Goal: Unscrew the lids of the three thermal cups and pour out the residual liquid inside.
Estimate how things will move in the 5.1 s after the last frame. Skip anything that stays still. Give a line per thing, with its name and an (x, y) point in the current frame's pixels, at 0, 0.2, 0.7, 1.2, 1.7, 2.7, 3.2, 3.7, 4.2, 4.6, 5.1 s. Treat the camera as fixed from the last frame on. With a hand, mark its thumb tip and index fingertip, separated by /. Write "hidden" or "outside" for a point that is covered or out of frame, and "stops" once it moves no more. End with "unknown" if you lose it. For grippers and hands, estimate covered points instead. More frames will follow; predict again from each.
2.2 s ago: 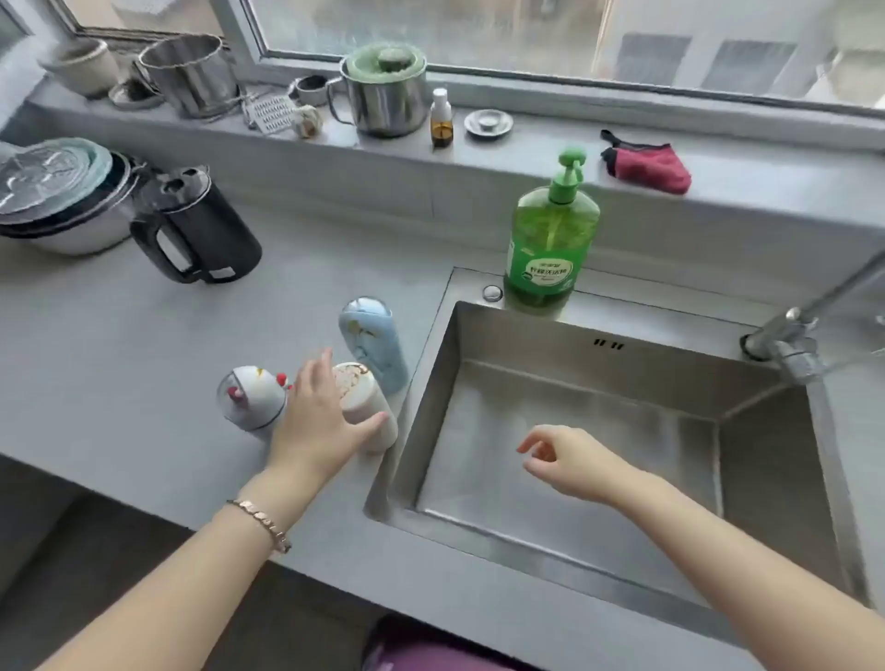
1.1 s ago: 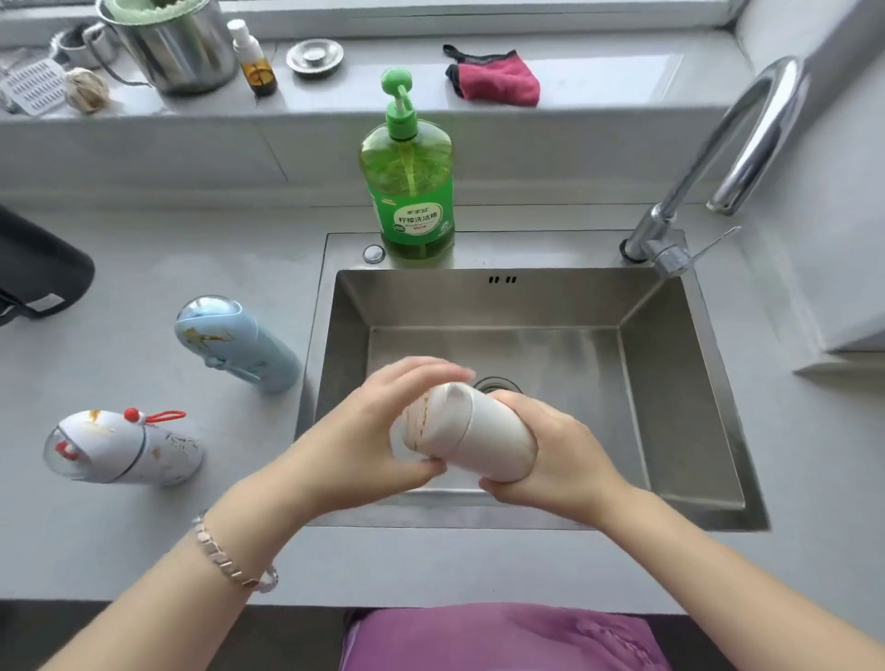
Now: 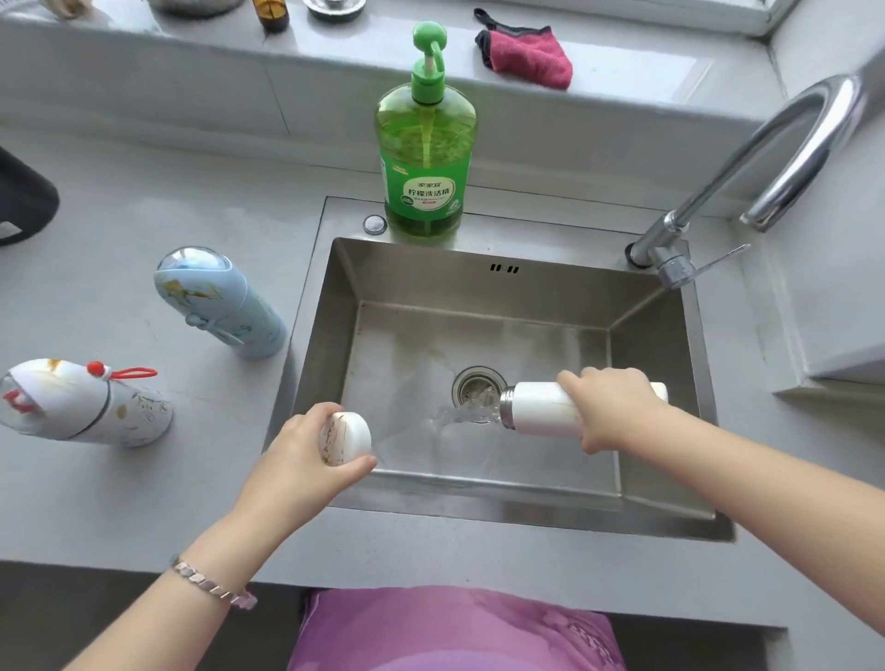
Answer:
plain white thermal cup: (574, 408) (614, 411) (462, 400) (233, 378) stops
flat white cup lid: (346, 439) (345, 437) (223, 458) (213, 450) stops
light blue thermal cup: (246, 322) (246, 322) (246, 322) (246, 322) (246, 322) (445, 347) (500, 424) (509, 448) (555, 403) (578, 380) (478, 350)
blue domed lid with loop: (198, 284) (198, 284) (198, 284) (198, 284) (198, 284) (391, 299) (454, 401) (460, 438) (362, 421) (367, 431) (291, 273)
left hand: (375, 454)/(347, 408) (374, 452)/(346, 406) (253, 465)/(209, 422) (223, 459)/(207, 418) (121, 342)/(95, 297) (412, 366)/(435, 270) (467, 459)/(466, 327) (427, 474)/(500, 418) (389, 448)/(364, 394) (393, 452)/(364, 389) (323, 301)/(283, 225)
right hand: (586, 431)/(571, 386) (621, 427)/(600, 384) (461, 438)/(466, 382) (219, 417)/(230, 354) (266, 431)/(277, 354) (415, 397)/(424, 270) (480, 467)/(477, 386) (491, 485)/(471, 397) (552, 433)/(544, 371) (570, 408)/(542, 355) (461, 381)/(471, 315)

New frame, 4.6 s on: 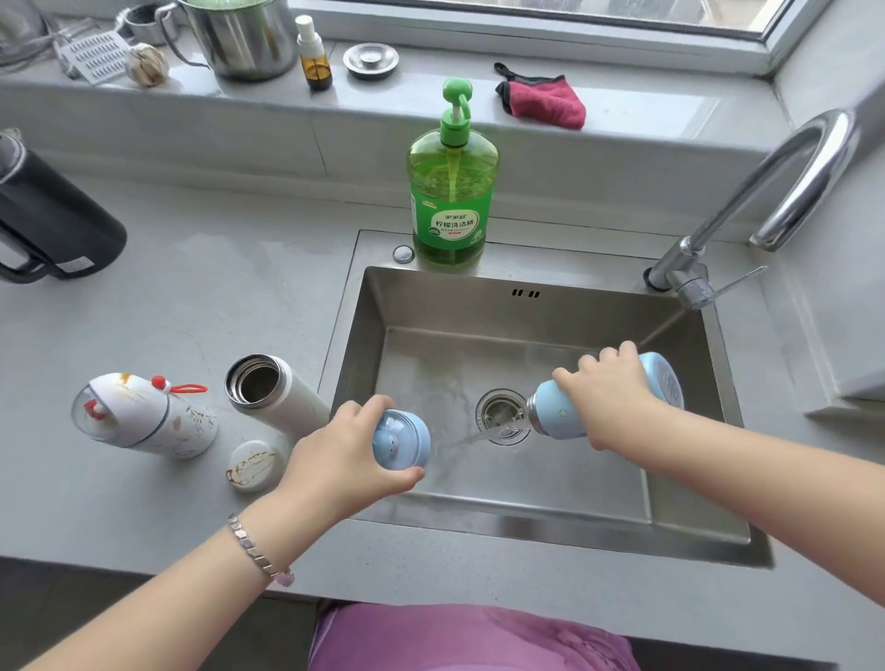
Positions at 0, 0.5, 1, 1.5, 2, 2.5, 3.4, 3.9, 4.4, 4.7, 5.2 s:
light blue thermal cup: (602, 397) (503, 367) (296, 281) (302, 310) stops
blue domed lid with loop: (401, 441) (339, 294) (230, 302) (272, 344) (260, 340) stops
patterned white thermal cup: (184, 429) (184, 429) (184, 429) (184, 429) (188, 429) (103, 407) (509, 438) (520, 447) (521, 420) (534, 427) (121, 442)
white domed lid with red loop: (120, 410) (120, 410) (120, 410) (120, 410) (140, 401) outside (463, 421) (399, 429) (368, 487) (318, 486) (83, 470)
left hand: (425, 461)/(397, 402) (365, 318)/(331, 252) (238, 320)/(224, 284) (260, 358)/(278, 318) (165, 415)/(158, 369) (30, 432)/outside (505, 378)/(458, 382) (418, 472)/(414, 391) (386, 511)/(372, 447) (336, 507)/(318, 444) (94, 479)/(66, 448)
right hand: (594, 424)/(565, 373) (488, 396)/(496, 334) (284, 316)/(290, 259) (311, 354)/(339, 293) (346, 396)/(334, 373) (272, 424)/(262, 371) (497, 481)/(497, 410) (532, 483)/(516, 415) (549, 434)/(525, 383) (543, 468)/(536, 403) (94, 503)/(110, 418)

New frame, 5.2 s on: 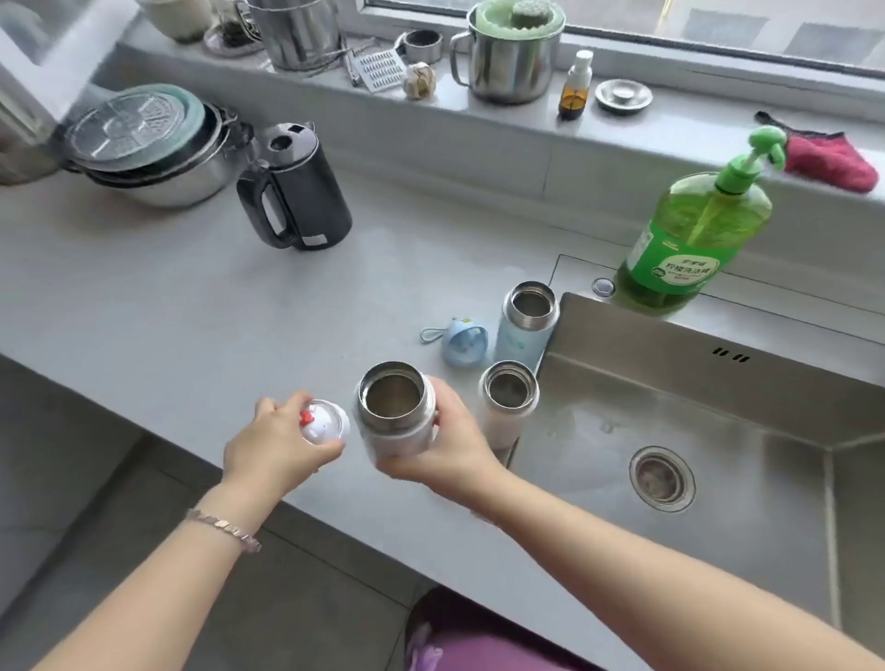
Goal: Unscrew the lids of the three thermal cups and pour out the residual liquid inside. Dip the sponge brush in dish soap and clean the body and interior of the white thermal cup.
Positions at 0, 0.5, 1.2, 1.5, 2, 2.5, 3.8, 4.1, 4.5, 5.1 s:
patterned white thermal cup: (397, 414) (416, 392) stops
white domed lid with red loop: (322, 423) (362, 427) (379, 423) stops
yellow sponge brush with blue handle: hidden hidden hidden hidden hidden hidden (802, 350) (789, 256) (764, 230) (768, 224)
left hand: (339, 435)/(316, 401) (371, 432)/(354, 398) (449, 490)/(434, 467) (784, 446)/(759, 427) outside outside (805, 335)/(814, 321) (772, 122)/(770, 106) (784, 131)/(775, 137) (782, 132)/(772, 133)
right hand: (375, 464)/(389, 389) (393, 422)/(415, 377) (537, 498)/(528, 481) (806, 486)/(779, 462) unknown

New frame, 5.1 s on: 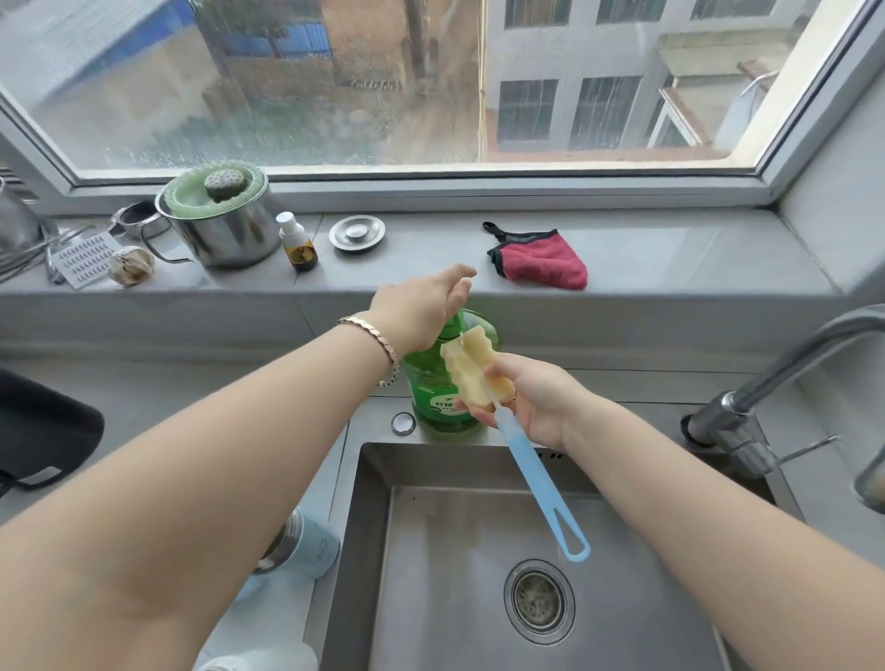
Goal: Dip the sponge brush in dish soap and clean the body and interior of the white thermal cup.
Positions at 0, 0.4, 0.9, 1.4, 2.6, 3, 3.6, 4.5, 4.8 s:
plain white thermal cup: (263, 661) (263, 661) (263, 661) (263, 661) outside outside outside (580, 670) (575, 652)
yellow sponge brush with blue handle: (480, 375) (477, 377) (526, 448) (591, 625) outside outside (646, 662) outside outside
left hand: (464, 277)/(469, 268) (459, 273)/(464, 268) (458, 289)/(435, 241) outside outside outside outside outside outside
right hand: (480, 373)/(464, 365) (473, 372)/(458, 373) (499, 440)/(491, 425) (570, 559)/(566, 637) outside outside outside outside outside

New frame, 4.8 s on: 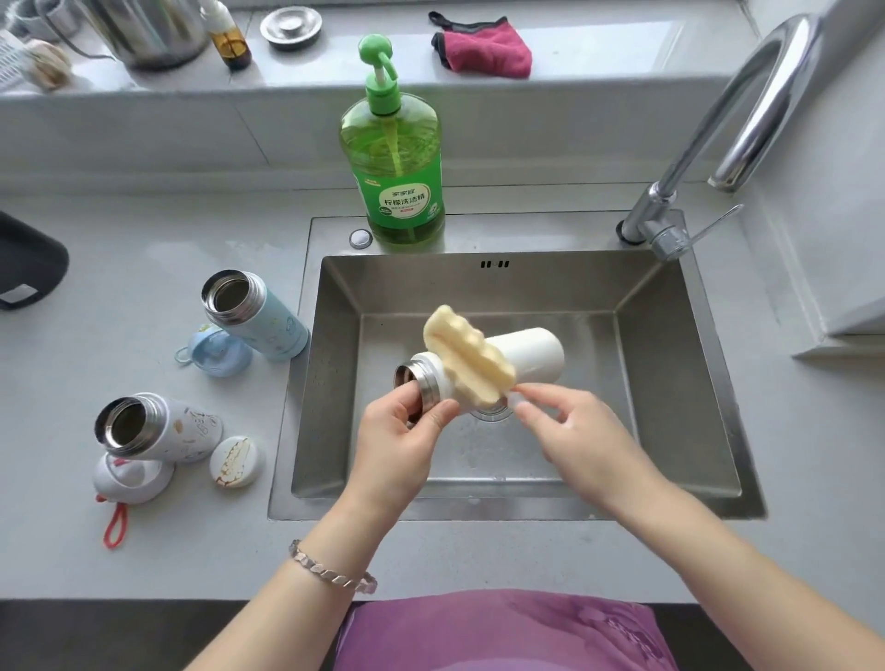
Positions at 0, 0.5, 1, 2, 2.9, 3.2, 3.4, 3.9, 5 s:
plain white thermal cup: (495, 362) (488, 354) (489, 349) (511, 393) (451, 375) (453, 376) (464, 370) (478, 377) (476, 381)
yellow sponge brush with blue handle: (472, 361) (477, 366) (496, 355) (556, 348) (493, 363) (514, 353) (465, 372) (457, 361) (556, 362)
left hand: (451, 397)/(459, 392) (425, 353)/(442, 373) (448, 354)/(459, 360) (463, 428)/(436, 429) (415, 383)/(424, 391) (423, 394)/(432, 380) (428, 392)/(437, 380) (442, 400)/(439, 408) (429, 413)/(440, 405)
right hand: (523, 392)/(507, 381) (518, 413)/(504, 377) (532, 411)/(519, 376) (568, 371)/(549, 387) (540, 408)/(516, 407) (550, 402)/(532, 393) (520, 417)/(504, 407) (515, 407)/(502, 401) (581, 391)/(566, 400)

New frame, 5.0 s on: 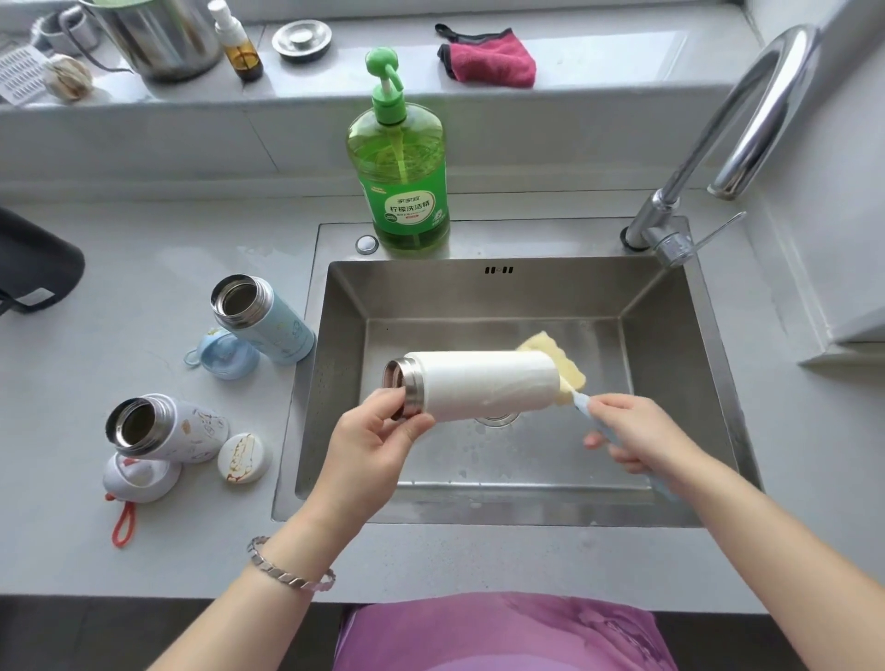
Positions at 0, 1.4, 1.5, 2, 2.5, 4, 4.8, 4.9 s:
plain white thermal cup: (477, 385) (460, 378) (461, 386) (437, 377) (439, 369) (447, 368) (468, 391) (448, 381)
yellow sponge brush with blue handle: (557, 367) (492, 356) (522, 353) (503, 344) (517, 339) (502, 346) (506, 341) (499, 358)
left hand: (430, 416)/(440, 408) (430, 403)/(439, 395) (432, 406)/(440, 404) (402, 392)/(414, 380) (397, 381)/(409, 374) (464, 413)/(436, 348) (468, 432)/(451, 359) (458, 423)/(436, 357)
right hand: (582, 396)/(568, 405) (550, 402)/(535, 390) (560, 397)/(548, 388) (546, 391)/(533, 370) (557, 392)/(545, 375) (545, 413)/(527, 402) (542, 397)/(515, 398) (540, 411)/(515, 410)

